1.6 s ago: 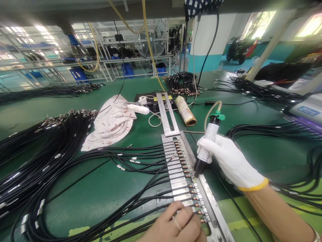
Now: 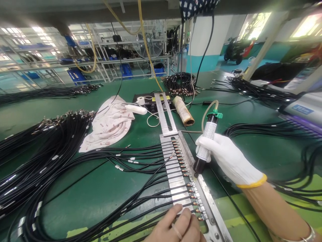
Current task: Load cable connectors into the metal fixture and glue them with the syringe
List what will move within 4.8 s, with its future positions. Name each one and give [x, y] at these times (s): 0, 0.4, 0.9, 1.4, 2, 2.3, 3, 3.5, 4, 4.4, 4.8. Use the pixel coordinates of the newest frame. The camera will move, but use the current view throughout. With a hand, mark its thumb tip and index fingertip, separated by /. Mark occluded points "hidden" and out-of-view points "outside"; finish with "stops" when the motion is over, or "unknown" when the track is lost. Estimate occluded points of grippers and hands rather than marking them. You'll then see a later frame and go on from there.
glue syringe with green clip: [207, 143] [204, 144] [203, 146] [203, 146] [204, 145] [205, 144] [204, 146] stops
right hand: [196, 138]/[199, 146] [194, 141]/[201, 150] [194, 142]/[200, 152] [192, 143]/[199, 153] [194, 142]/[200, 150] [193, 140]/[201, 150] [193, 143]/[199, 153] [192, 145]/[199, 154] [192, 146]/[200, 157] [191, 147]/[199, 157] [191, 145]/[199, 155]

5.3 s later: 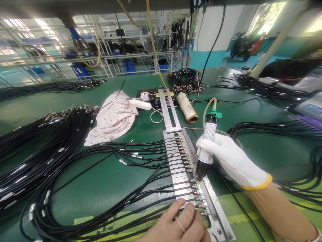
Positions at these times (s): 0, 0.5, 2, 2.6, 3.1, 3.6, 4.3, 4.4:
glue syringe with green clip: [208, 143] [209, 144] [204, 145] [201, 145] [201, 146] [203, 146] [258, 147] [279, 170]
left hand: [203, 224]/[201, 223] [202, 224]/[199, 226] [200, 231]/[198, 225] [201, 236]/[196, 223] [198, 231]/[198, 225] [200, 233]/[197, 224] [203, 228]/[202, 221] [204, 231]/[203, 221]
right hand: [196, 140]/[202, 150] [199, 140]/[200, 148] [194, 145]/[199, 150] [193, 146]/[197, 151] [192, 146]/[198, 153] [192, 145]/[196, 150] [248, 147]/[236, 144] [268, 163]/[253, 157]

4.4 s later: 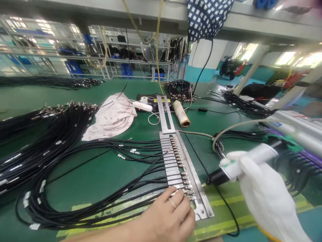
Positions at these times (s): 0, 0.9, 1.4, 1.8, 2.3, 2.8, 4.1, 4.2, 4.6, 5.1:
glue syringe with green clip: [247, 162] [248, 176] [248, 175] [247, 175] [245, 174] [254, 177] [250, 178] [249, 178] stops
left hand: [190, 218]/[190, 209] [193, 222]/[193, 211] stops
right hand: [239, 156]/[231, 154] [232, 168]/[227, 167] [231, 171]/[226, 167] [230, 170]/[227, 168] [228, 166]/[227, 165] [237, 171]/[232, 169] [233, 172]/[230, 170] [232, 172]/[230, 170] [232, 172]/[230, 170] [231, 169]/[228, 167]

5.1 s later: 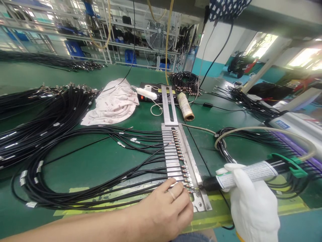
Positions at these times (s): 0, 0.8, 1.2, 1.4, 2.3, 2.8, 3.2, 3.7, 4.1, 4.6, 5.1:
glue syringe with green clip: [248, 175] [247, 173] [246, 174] [245, 173] [241, 166] [239, 164] stops
right hand: [232, 166]/[228, 164] [230, 166]/[228, 164] [229, 167]/[228, 165] [229, 166]/[227, 165] [228, 161]/[225, 160] [229, 157]/[223, 157] [231, 159]/[224, 158] [228, 158]/[223, 158] [229, 159]/[224, 159] [226, 157]/[220, 157] [226, 156]/[220, 157]

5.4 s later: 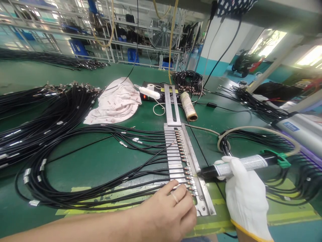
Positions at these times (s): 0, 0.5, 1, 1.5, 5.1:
glue syringe with green clip: [242, 166] [241, 165] [241, 165] [242, 165] [237, 124]
cardboard tube sleeve: [188, 106] [188, 106] [188, 106] [188, 106] [197, 110]
left hand: [190, 218]/[192, 207] [190, 218]/[192, 207] [192, 219]/[191, 207] [191, 217]/[191, 207] [188, 116]/[198, 109]
right hand: [232, 158]/[224, 159] [224, 168]/[225, 157] [233, 160]/[225, 157] [237, 159]/[228, 156] [227, 119]/[223, 115]

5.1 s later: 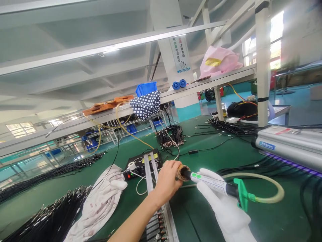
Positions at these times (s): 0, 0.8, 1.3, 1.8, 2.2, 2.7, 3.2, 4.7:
glue syringe with green clip: [211, 183] [202, 184] [190, 174] [191, 181] stops
cardboard tube sleeve: [180, 172] [178, 162] [176, 160] [179, 171] stops
left hand: [178, 179]/[183, 168] [182, 174]/[188, 165] [183, 169]/[185, 165] [171, 179]/[175, 179] outside [133, 231]/[134, 238] [109, 224]/[110, 226] [122, 220]/[126, 214]
right hand: [200, 181]/[201, 170] [198, 181]/[198, 165] [186, 202]/[184, 197] [192, 216]/[188, 214] [192, 214]/[191, 211] [193, 217]/[192, 207] [127, 207]/[129, 200] [125, 209]/[125, 205]

